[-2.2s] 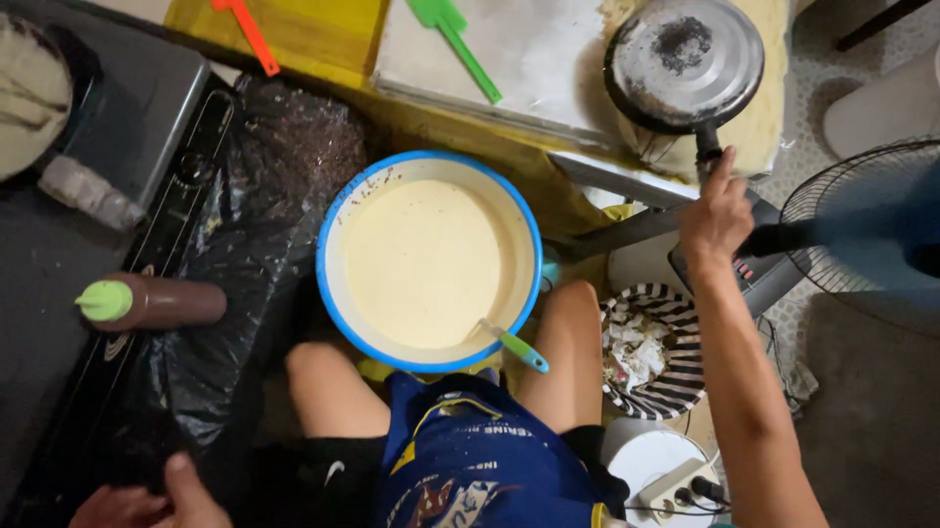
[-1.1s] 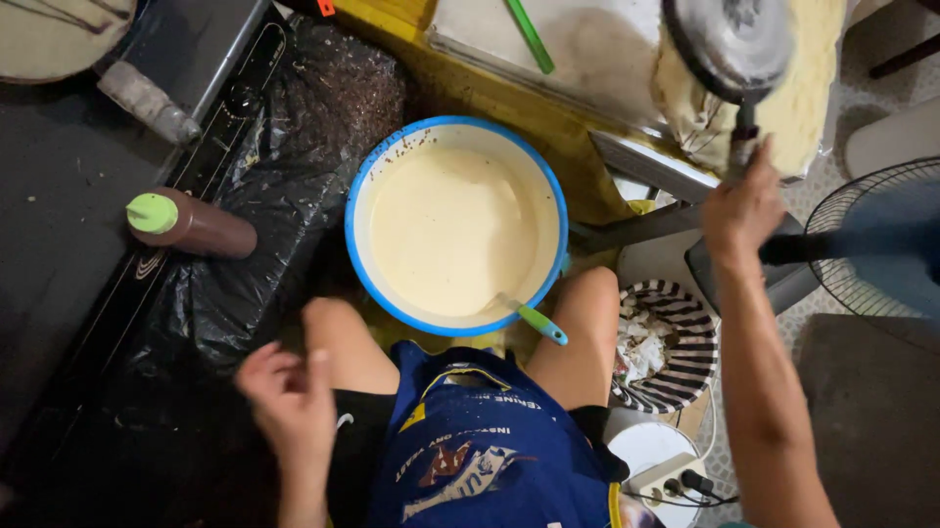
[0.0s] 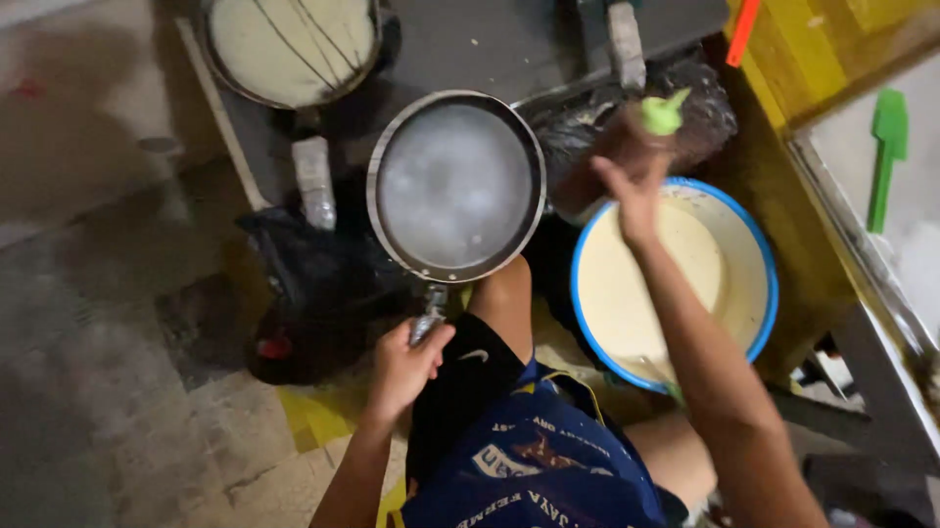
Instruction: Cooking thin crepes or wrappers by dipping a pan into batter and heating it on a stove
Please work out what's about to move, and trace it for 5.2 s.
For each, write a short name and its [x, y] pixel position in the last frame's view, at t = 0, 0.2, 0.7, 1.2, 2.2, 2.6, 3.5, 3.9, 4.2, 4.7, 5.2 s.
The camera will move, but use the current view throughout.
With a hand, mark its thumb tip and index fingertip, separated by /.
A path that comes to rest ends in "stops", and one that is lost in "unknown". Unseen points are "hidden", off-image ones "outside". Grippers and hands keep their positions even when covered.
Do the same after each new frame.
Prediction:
black crepe pan with wrapped handle: [457, 186] [578, 252] [669, 310] [386, 138] [641, 270] [653, 259] [649, 225] [686, 291] [694, 316] [706, 309] [708, 309]
chocolate squeeze bottle with green cap: [624, 158] [674, 320] [774, 373] [635, 197] [542, 145] stops
ladle with green handle: [668, 384] [668, 384] [668, 384] [687, 378] [726, 364] [749, 367] [763, 303] [736, 335] [738, 335] [779, 357] [699, 374]
left hand: [451, 327]/[439, 343] [524, 352]/[503, 370] [589, 383]/[564, 394] [444, 319]/[438, 319] [570, 325]/[537, 322] [589, 302]/[558, 313] [597, 327]/[591, 343] [635, 322]/[609, 341] [635, 363]/[595, 364] [620, 368]/[600, 375] [586, 319]/[582, 309]
right hand: [598, 159]/[642, 133] [630, 343]/[659, 286] [743, 379]/[777, 343] [592, 211]/[620, 193] [760, 412]/[763, 407] [811, 461]/[815, 418] [796, 406]/[817, 367] [758, 417]/[775, 388] [747, 423]/[768, 398] [781, 444]/[806, 420] [715, 435]/[729, 414]

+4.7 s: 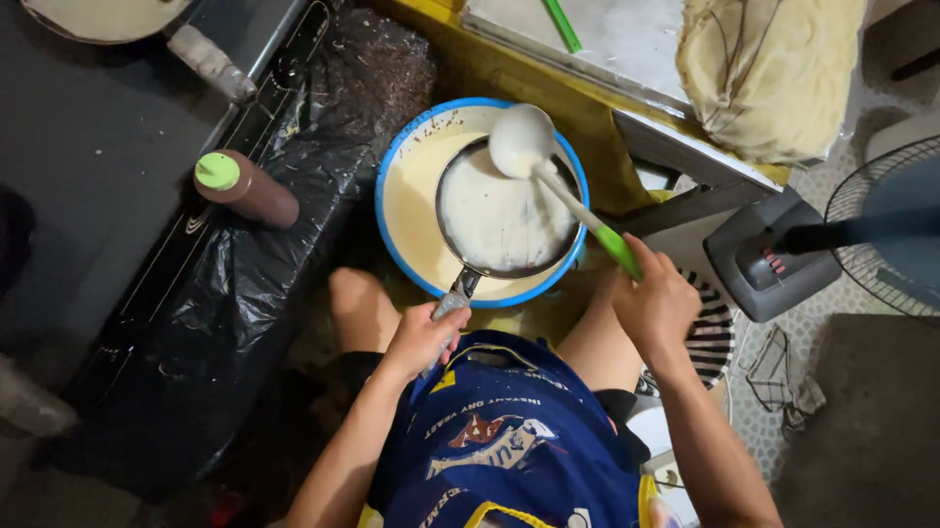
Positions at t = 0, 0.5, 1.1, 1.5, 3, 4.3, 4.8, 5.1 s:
black crepe pan with wrapped handle: [507, 207] [489, 214] [453, 207] [434, 201] outside stops
black crepe pan with wrapped handle: [106, 15] [106, 15] [106, 15] [106, 15] [798, 45] [357, 61] [79, 339] [287, 275]
chocolate squeeze bottle with green cap: [247, 191] [247, 191] [247, 191] [247, 191] [247, 191] [247, 191] [246, 178] [428, 249]
ladle with green handle: [573, 205] [557, 255] [529, 285] [556, 293] stops
left hand: [467, 310]/[461, 326] [390, 301]/[384, 294] [389, 291]/[391, 302] [437, 294]/[434, 315] [407, 230]/[449, 238] [483, 273]/[467, 254] [261, 425]/[257, 425] [371, 369]/[368, 383]
right hand: [623, 271]/[627, 239] [600, 293]/[601, 268] [559, 308]/[548, 283] [271, 79]/[288, 39] [753, 203]/[784, 166] [478, 250]/[433, 284] [242, 213]/[256, 150] [429, 297]/[418, 223]

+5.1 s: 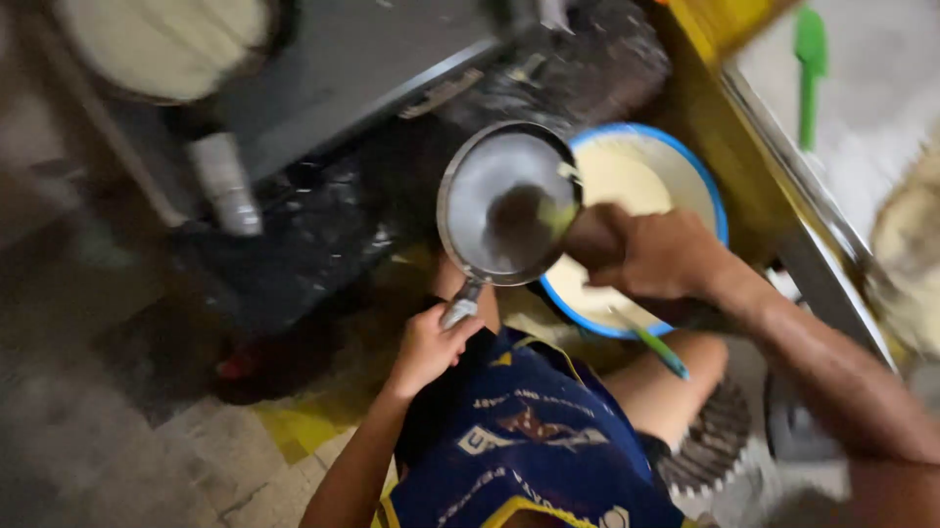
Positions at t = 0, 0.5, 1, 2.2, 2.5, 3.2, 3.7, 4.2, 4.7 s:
black crepe pan with wrapped handle: [510, 202] [638, 256] [425, 116] [787, 323] [796, 448] [788, 455] [820, 453] [661, 182] [623, 213]
chocolate squeeze bottle with green cap: [617, 246] [722, 286] [640, 146] [468, 103] stops
ladle with green handle: [656, 346] [656, 346] [656, 346] [656, 346] [656, 346] [656, 346] [656, 346] [656, 346] [641, 330]
green spatula: [809, 73] [809, 73] [809, 73] [831, 393] [787, 517] [765, 500] [790, 350] [824, 148] [817, 140]
left hand: [479, 320]/[463, 329] [574, 342]/[548, 349] [454, 282]/[445, 287] [691, 349]/[667, 349] [721, 430]/[688, 424] [713, 448]/[685, 433] [715, 425]/[687, 430] [586, 306]/[571, 308] [556, 316]/[539, 317]
right hand: [582, 287]/[597, 215] [698, 352]/[697, 304] [608, 165]/[635, 148] [795, 433]/[804, 424] outside [726, 525]/[719, 519] [697, 509]/[710, 497] [779, 221]/[807, 177] [635, 342]/[656, 319]

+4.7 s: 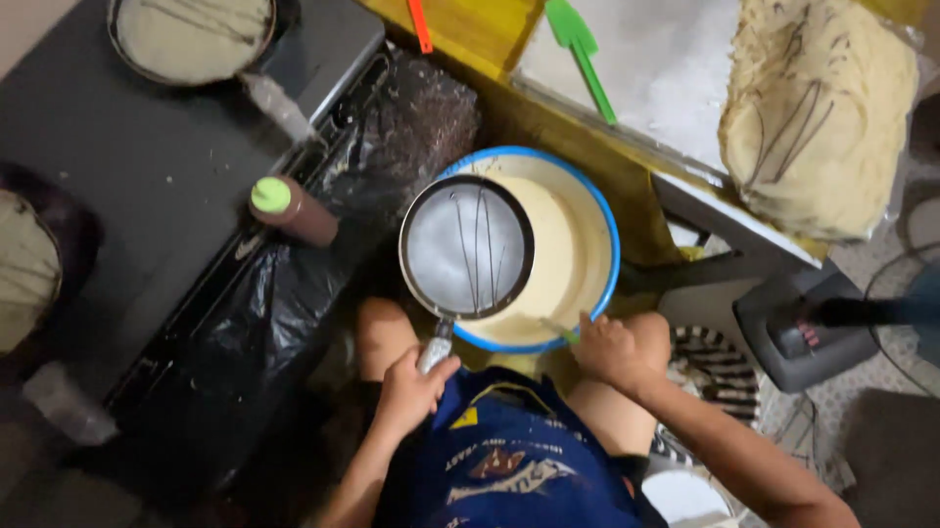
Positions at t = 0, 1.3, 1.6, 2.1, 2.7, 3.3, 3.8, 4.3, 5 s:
black crepe pan with wrapped handle: [466, 246] [478, 226] [477, 227] [535, 223] [553, 270] [566, 272] [494, 261] [508, 265] [473, 245]
ladle with green handle: [561, 331] [572, 263] [572, 240] [573, 283] [604, 265] [603, 274] [617, 281] [569, 334] hidden
left hand: [454, 362]/[441, 368] [458, 299]/[453, 317] [457, 318]/[464, 336] [510, 305]/[513, 321] [511, 350]/[490, 363] [506, 358]/[503, 371] [457, 340]/[430, 341] [418, 334]/[417, 318] [456, 355]/[452, 354]
right hand: [576, 339]/[586, 310] [648, 312]/[644, 276] [650, 300]/[647, 263] [643, 335]/[643, 306] [657, 333]/[665, 308] [654, 340]/[663, 310] [656, 338]/[668, 318] [615, 365]/[612, 352] [370, 378]/[366, 358]

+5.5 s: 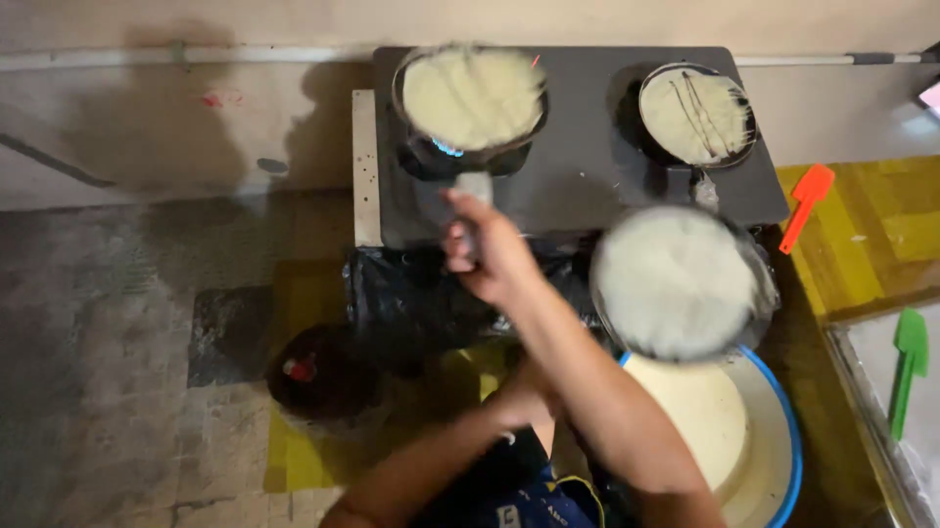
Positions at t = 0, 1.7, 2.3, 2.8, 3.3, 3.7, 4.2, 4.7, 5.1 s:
black crepe pan with wrapped handle: [677, 283] hidden hidden hidden hidden hidden hidden [503, 139] [503, 139]
black crepe pan with wrapped handle: [470, 98] outside [825, 314] outside outside outside [862, 240] [377, 218] [648, 389]
chocolate squeeze bottle with green cap: [623, 269] [623, 269] [623, 269] [623, 269] [623, 269] [623, 269] [623, 269] [635, 260] [757, 500]
thin crepe with chocolate stripes: [470, 95] outside outside outside outside outside outside stops
right hand: [454, 191]/[453, 205] outside [820, 524]/outside outside outside outside outside/[778, 518] [596, 265]/[657, 252] [697, 476]/[729, 437]

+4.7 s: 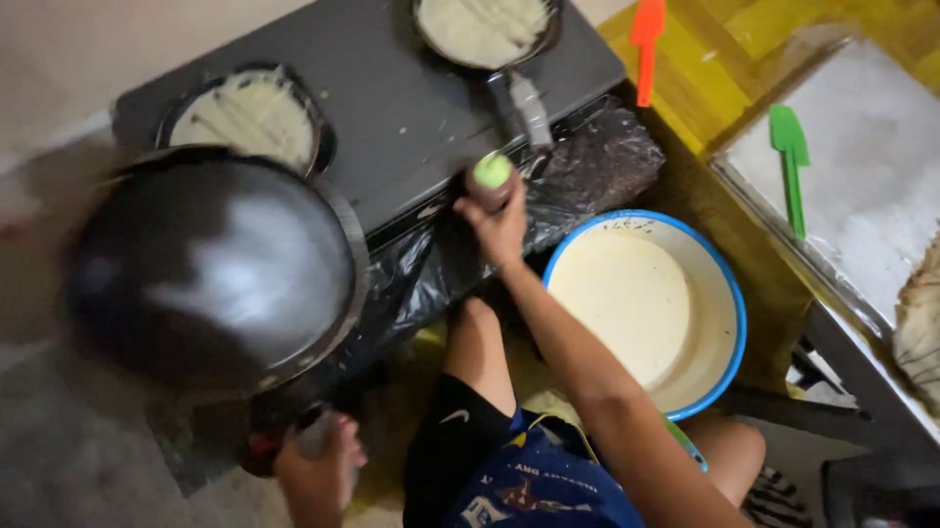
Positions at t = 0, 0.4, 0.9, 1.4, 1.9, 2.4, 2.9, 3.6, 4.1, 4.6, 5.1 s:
black crepe pan with wrapped handle: [217, 271] [560, 302] [653, 340] [457, 221] [500, 250] [602, 299] [625, 295] [612, 275] [673, 323] [687, 343] [719, 343]
chocolate squeeze bottle with green cap: [491, 188] [671, 366] [757, 391] [633, 247] [561, 221] [498, 198] stops
ladle with green handle: [684, 443] [684, 443] [684, 443] [684, 443] [697, 409] [711, 373] [729, 381] [737, 328] [724, 360] [772, 374] [786, 364]
left hand: [348, 418]/[345, 429] [522, 402]/[506, 418] [595, 425]/[575, 432] [479, 382]/[462, 391] [490, 406]/[467, 409] [540, 370]/[513, 370] [570, 344]/[539, 367] [568, 359]/[561, 382] [623, 362]/[602, 382] [613, 417]/[591, 419] [647, 449]/[624, 455]
right hand: [458, 210]/[513, 167] [615, 370]/[639, 314] [740, 420]/[753, 380] [609, 254]/[655, 216] [575, 325]/[589, 288] [751, 407]/[748, 411] [784, 456]/[797, 426] [771, 413]/[787, 373] [753, 449]/[773, 414] [783, 467]/[803, 438] [818, 468]/[832, 429]

